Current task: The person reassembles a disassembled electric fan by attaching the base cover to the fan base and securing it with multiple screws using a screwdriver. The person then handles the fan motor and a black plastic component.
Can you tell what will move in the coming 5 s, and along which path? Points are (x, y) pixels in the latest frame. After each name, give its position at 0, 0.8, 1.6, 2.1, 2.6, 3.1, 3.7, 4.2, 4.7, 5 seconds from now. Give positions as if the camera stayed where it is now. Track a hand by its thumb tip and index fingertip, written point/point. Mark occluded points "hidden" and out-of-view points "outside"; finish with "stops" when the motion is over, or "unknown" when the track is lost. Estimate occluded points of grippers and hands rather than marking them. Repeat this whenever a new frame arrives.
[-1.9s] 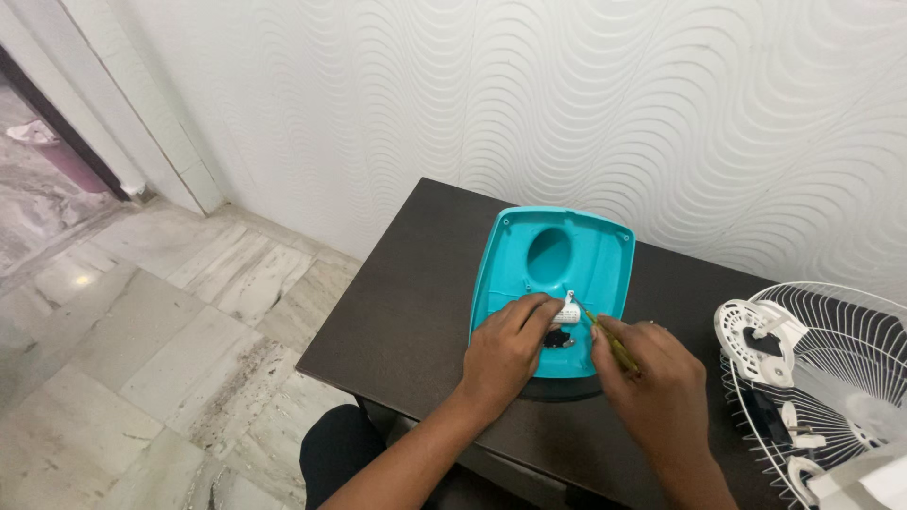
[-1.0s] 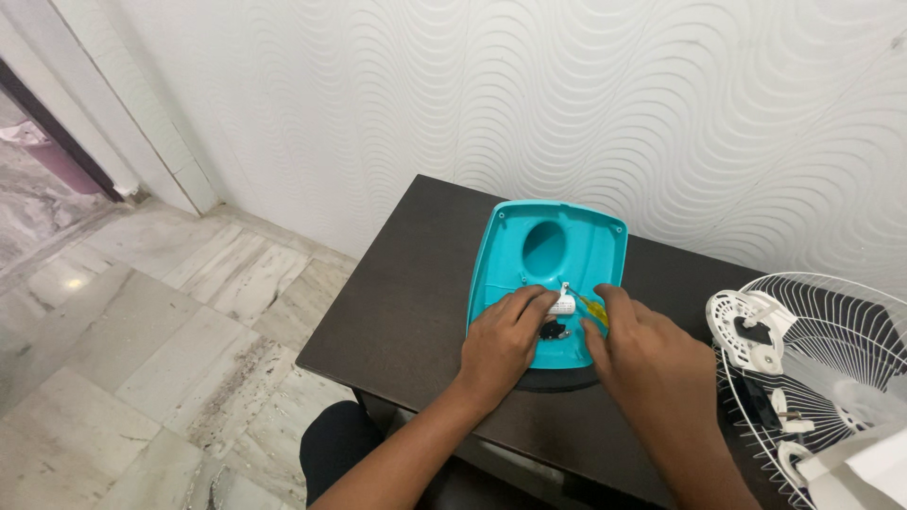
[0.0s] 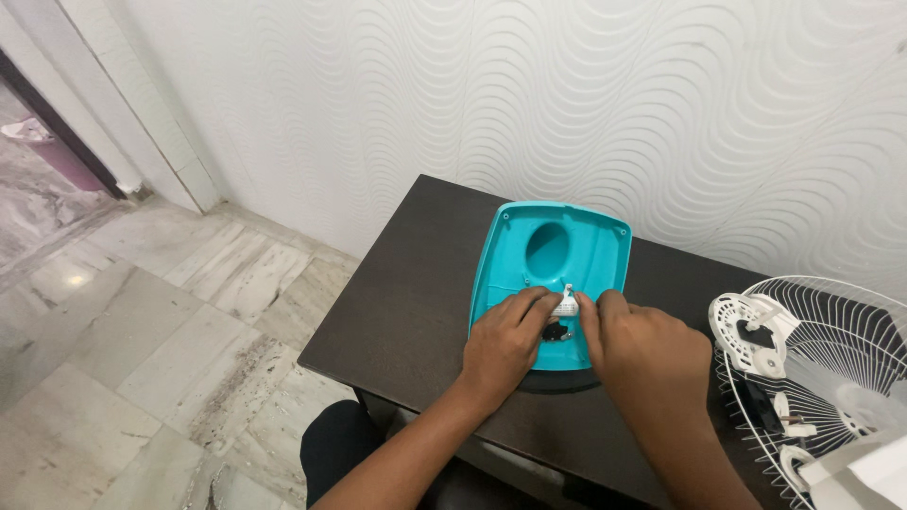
yellow-handled screwdriver: (577, 296) (589, 306) (589, 309) (591, 308) (585, 307) (594, 316) (601, 316) (587, 308) (591, 311) (580, 301)
right hand: (584, 305)/(615, 332) (584, 316)/(609, 313) (592, 314)/(611, 315) (586, 320)/(607, 310) (573, 313)/(603, 315) (586, 322)/(609, 320) (588, 312)/(616, 334) (582, 313)/(609, 331) stops

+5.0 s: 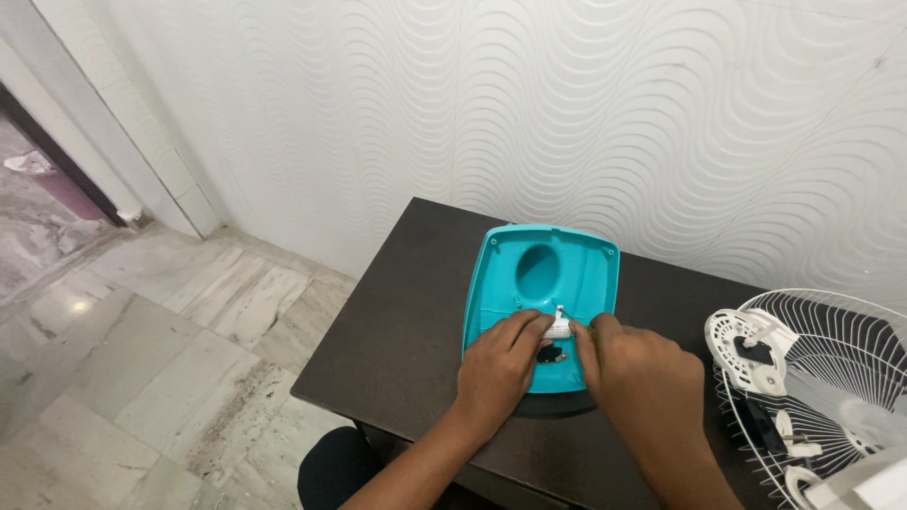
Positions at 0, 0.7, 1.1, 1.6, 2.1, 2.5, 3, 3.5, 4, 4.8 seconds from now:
yellow-handled screwdriver: (572, 322) (579, 335) (572, 327) (575, 323) (576, 317) (575, 317) (593, 333) (579, 319) (594, 337) (572, 320)
left hand: (542, 340)/(546, 318) (548, 340)/(546, 318) (547, 341)/(546, 320) (537, 342)/(528, 311) (544, 342)/(496, 281) (543, 335)/(498, 285) stops
right hand: (576, 331)/(604, 345) (569, 346)/(596, 343) (576, 336)/(600, 361) (577, 333)/(600, 354) (580, 344)/(586, 327) (577, 341)/(584, 321) (580, 329)/(582, 328) (583, 348)/(587, 326) (580, 335)/(585, 331) (572, 350)/(580, 321)

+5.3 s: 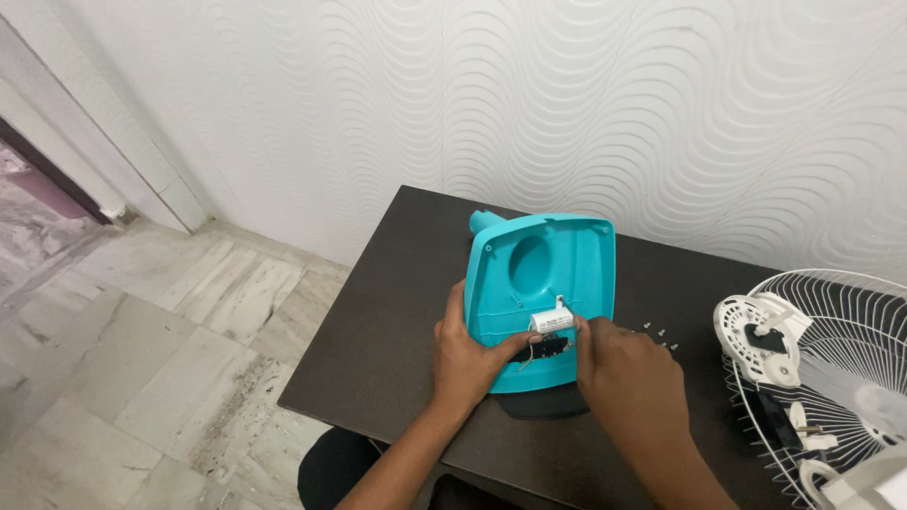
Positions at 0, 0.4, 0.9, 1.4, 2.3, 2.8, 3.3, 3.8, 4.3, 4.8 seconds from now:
yellow-handled screwdriver: (572, 315) (587, 324) (576, 317) (573, 319) (575, 359) (554, 357) (556, 335) (587, 358) (616, 348) (612, 340)
left hand: (541, 338)/(488, 280) (540, 333)/(484, 284) (540, 337)/(486, 282) (540, 337)/(488, 282) (484, 313)/(478, 283) (480, 313)/(481, 284) (484, 313)/(482, 286) (485, 311)/(479, 282) (541, 350)/(471, 270) (534, 343)/(476, 276)
right hand: (577, 326)/(597, 356) (576, 335)/(592, 318) (580, 346)/(588, 317) (573, 341)/(586, 322) (553, 371)/(565, 350) (521, 348)/(520, 329) (537, 336)/(539, 363) (557, 358)/(554, 349) (605, 347)/(611, 331) (597, 342)/(598, 323)

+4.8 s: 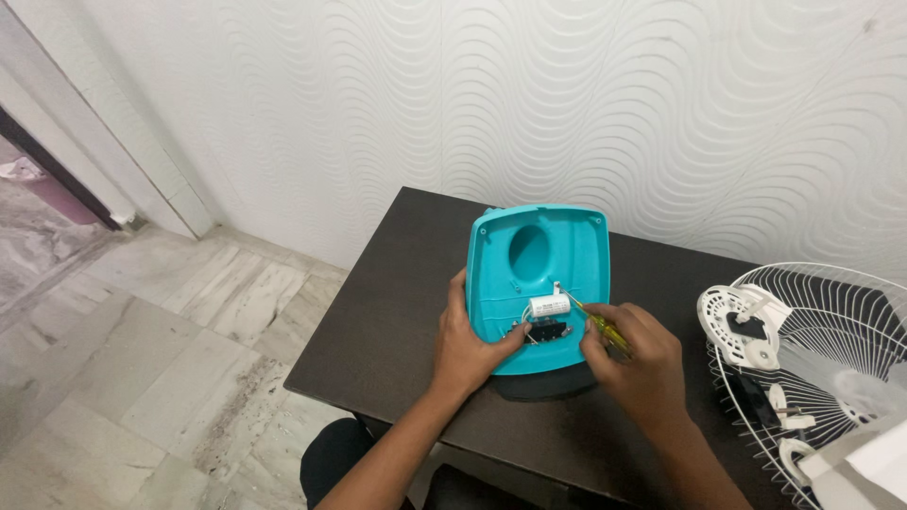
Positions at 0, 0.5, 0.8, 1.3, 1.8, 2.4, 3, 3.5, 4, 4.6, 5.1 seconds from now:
teal fan base: (539, 289) (540, 289) (541, 289) (542, 290) (532, 283) (457, 260) (472, 265) (480, 270) (475, 267) (468, 263) (477, 261)
yellow-handled screwdriver: (601, 324) (571, 298) (571, 298) (590, 312) (588, 305) (616, 334) (610, 343) (705, 358) (639, 366) (651, 356) (715, 341)
black base cover: (548, 384) (548, 384) (548, 384) (548, 384) (548, 384) (548, 384) (548, 384) (548, 384) (548, 384) (570, 339) (642, 306)
left hand: (529, 329)/(475, 267) (532, 328)/(493, 287) (531, 329)/(496, 283) (530, 329)/(496, 283) (527, 318)/(485, 283) (434, 287)/(425, 275) (439, 286)/(433, 274) (436, 285)/(431, 274) (425, 285)/(435, 280) (414, 288)/(431, 284) (424, 287)/(435, 277)
right hand: (587, 326)/(588, 308) (573, 319)/(581, 301) (574, 312)/(579, 300) (579, 305)/(581, 299) (584, 308)/(581, 295) (601, 351)/(612, 338) (606, 350)/(617, 351) (684, 345)/(681, 337) (616, 371)/(632, 374) (628, 351)/(633, 342) (675, 320)/(683, 309)

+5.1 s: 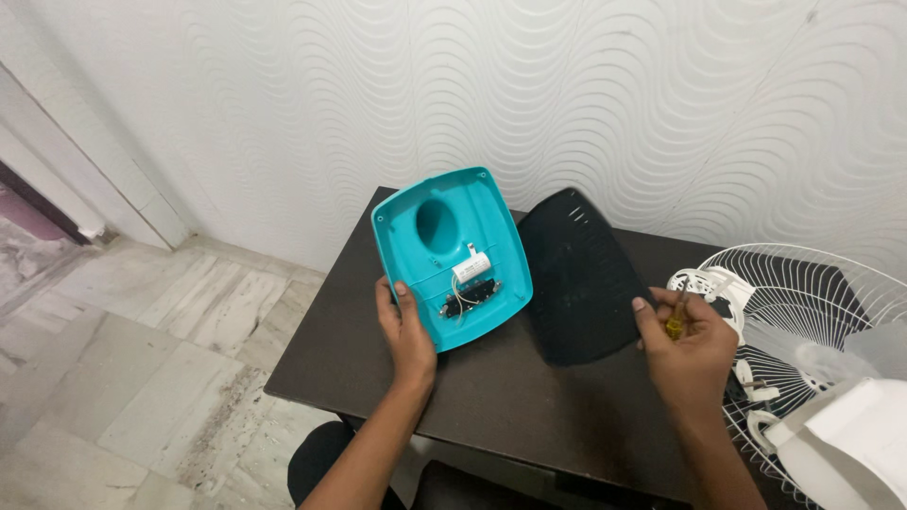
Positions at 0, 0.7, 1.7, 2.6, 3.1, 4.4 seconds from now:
teal fan base: (451, 258) (456, 271) (460, 211) (463, 244) (460, 253) (470, 214)
yellow-handled screwdriver: (676, 320) (518, 401) (594, 330) (626, 321) stops
black base cover: (581, 278) (546, 260) (510, 273) (511, 255) (512, 267) (490, 266)
left hand: (399, 285)/(411, 276) (458, 284)/(467, 279) (460, 255)/(464, 262) (478, 289)/(454, 237) (473, 285)/(454, 233) (488, 294)/(455, 236)
right hand: (639, 303)/(646, 293) (518, 344)/(518, 344) (561, 309)/(574, 286) (596, 294)/(598, 280) (596, 294)/(601, 278) (586, 297)/(599, 278)

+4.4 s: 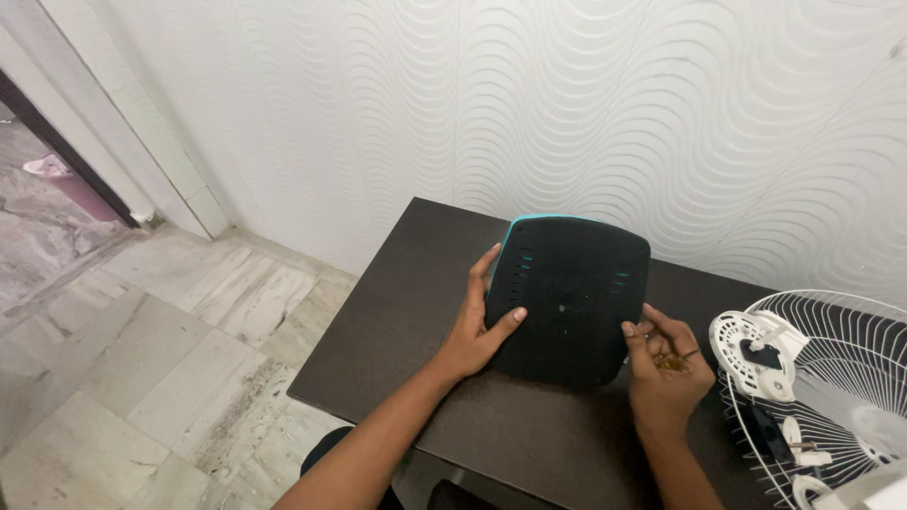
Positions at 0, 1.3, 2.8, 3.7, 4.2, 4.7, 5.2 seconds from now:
teal fan base: (513, 227) (548, 360) (510, 214) (490, 247) (571, 241) (572, 282) (582, 286)
yellow-handled screwdriver: (672, 363) (637, 361) (648, 351) (643, 356) (661, 358) (689, 355) (696, 363)
black base cover: (567, 302) (547, 277) (555, 290) (553, 287) (567, 300) (571, 330) (579, 333)
left hand: (524, 310)/(495, 248) (506, 288)/(460, 231) (515, 293)/(486, 232) (507, 286)/(502, 260) (518, 304)/(505, 264) (514, 330)/(509, 276) (541, 321)/(539, 261)
right hand: (628, 325)/(644, 306) (604, 344)/(623, 296) (601, 333)/(617, 320) (615, 334)/(628, 293) (622, 336)/(638, 303) (633, 337)/(648, 281) (636, 342)/(655, 290)

